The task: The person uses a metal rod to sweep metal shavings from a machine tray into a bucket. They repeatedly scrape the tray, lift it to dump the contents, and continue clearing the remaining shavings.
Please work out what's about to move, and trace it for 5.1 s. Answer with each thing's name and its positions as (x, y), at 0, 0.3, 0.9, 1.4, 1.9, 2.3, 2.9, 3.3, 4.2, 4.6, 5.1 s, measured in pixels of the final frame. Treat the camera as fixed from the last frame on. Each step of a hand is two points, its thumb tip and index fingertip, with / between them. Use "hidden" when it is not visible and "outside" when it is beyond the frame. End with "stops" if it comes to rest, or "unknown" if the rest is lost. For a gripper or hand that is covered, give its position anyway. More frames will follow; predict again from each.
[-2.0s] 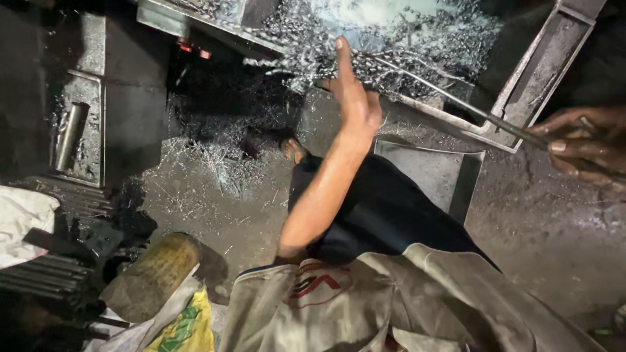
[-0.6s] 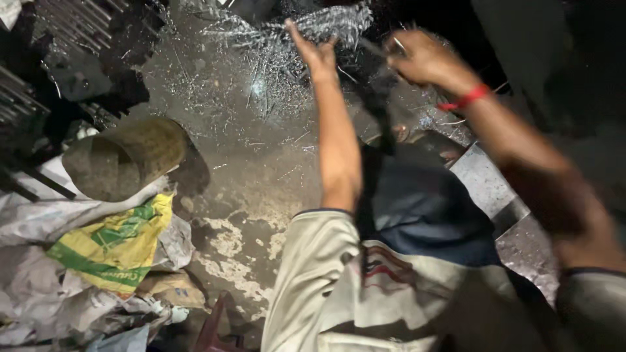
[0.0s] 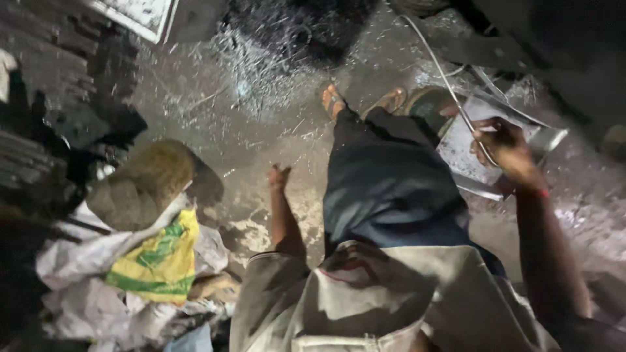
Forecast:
thin hooked metal rod: (445, 80) (599, 162) outside hidden hidden hidden hidden hidden hidden hidden hidden
flat metal scraper plate: hidden hidden hidden hidden hidden hidden hidden outside (576, 161) (621, 171) outside
left hand: (296, 158)/(277, 155) (302, 95)/(285, 79) (481, 80)/(491, 53) outside outside outside outside outside outside outside (616, 101)/outside
right hand: (474, 134)/(474, 128) (586, 180)/(583, 175) outside outside (612, 156)/(601, 152) (601, 124)/(595, 121) outside outside (572, 174)/(571, 168) (610, 188)/(614, 181) outside

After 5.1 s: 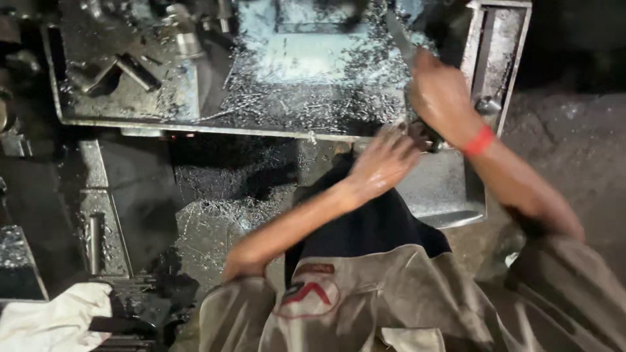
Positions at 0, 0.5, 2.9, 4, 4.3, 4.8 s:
flat metal scraper plate: (402, 41) hidden hidden (320, 64) (319, 71) (326, 48)
clump of small metal chips: hidden hidden (263, 102) (270, 82) (280, 86) (281, 71)
left hand: (408, 162)/(419, 141) (284, 239)/(273, 234) (295, 262)/(287, 259) (314, 103)/(245, 83) (311, 90)/(260, 67) (327, 73)/(278, 46)
right hand: (420, 80)/(426, 67) (357, 30)/(359, 25) (308, 45)/(292, 33) (337, 73)/(329, 60) (329, 80)/(320, 70) (325, 56)/(315, 51)

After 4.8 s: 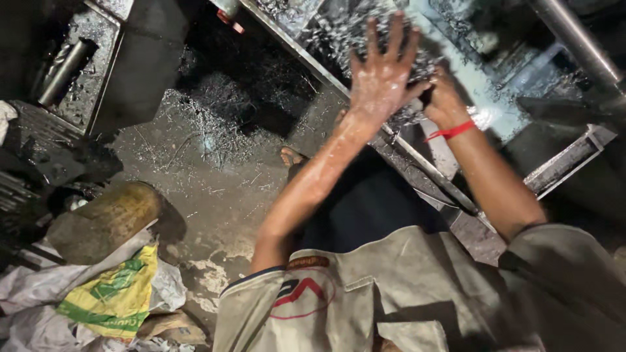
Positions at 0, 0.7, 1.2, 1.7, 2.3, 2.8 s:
flat metal scraper plate: (430, 54) hidden hidden hidden (418, 41) hidden
clump of small metal chips: (377, 41) (460, 94) hidden hidden hidden hidden
left hand: (430, 84)/(414, 26) (496, 143)/(484, 69) (166, 166)/(163, 159) (268, 230)/(262, 224) (261, 162)/(254, 154) (273, 200)/(263, 196)
right hand: (425, 61)/(417, 48) (493, 134)/(484, 108) (342, 73)/(340, 53) (553, 150)/(586, 137) (412, 83)/(425, 53) (419, 34)/(419, 10)

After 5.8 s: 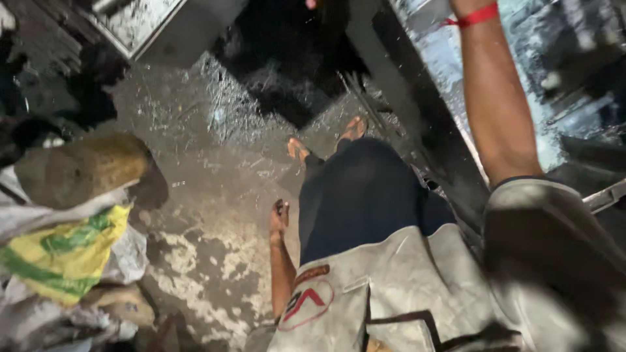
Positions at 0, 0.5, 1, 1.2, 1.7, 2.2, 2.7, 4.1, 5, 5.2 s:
flat metal scraper plate: hidden hidden (326, 16) (380, 50) (508, 152) (420, 71) hidden hidden outside outside
rectangular sheet-metal pan: (434, 223) (434, 223) (434, 223) (434, 223) (434, 223) (434, 223) hidden (415, 240) (424, 269) (421, 268)
left hand: (290, 196)/(281, 191) (285, 203)/(277, 199) (272, 176)/(269, 171) (249, 149)/(249, 147) (287, 147)/(283, 137) (276, 167)/(266, 159) (255, 178)/(249, 172) (362, 228)/(361, 218) (381, 224)/(392, 212) (377, 226)/(388, 214)

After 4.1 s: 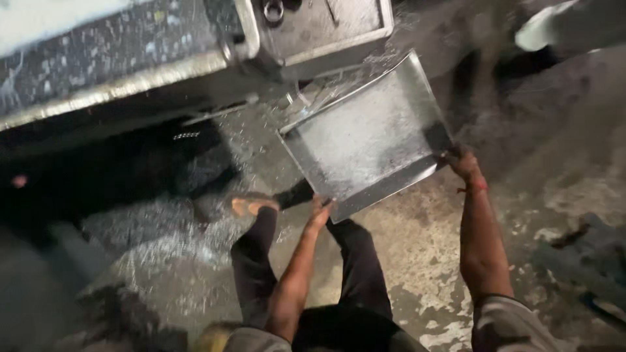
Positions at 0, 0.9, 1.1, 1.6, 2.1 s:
rectangular sheet-metal pan: (367, 139) (372, 150) (380, 149) (507, 177) (515, 267)
left hand: (346, 187)/(338, 179) (329, 174)/(321, 152) (333, 179)/(325, 157) (372, 233)/(370, 199) (370, 268)/(386, 236)
right hand: (435, 142)/(451, 127) (400, 178)/(387, 151) (404, 169)/(390, 160) (506, 238)/(497, 236) (503, 341)/(494, 338)

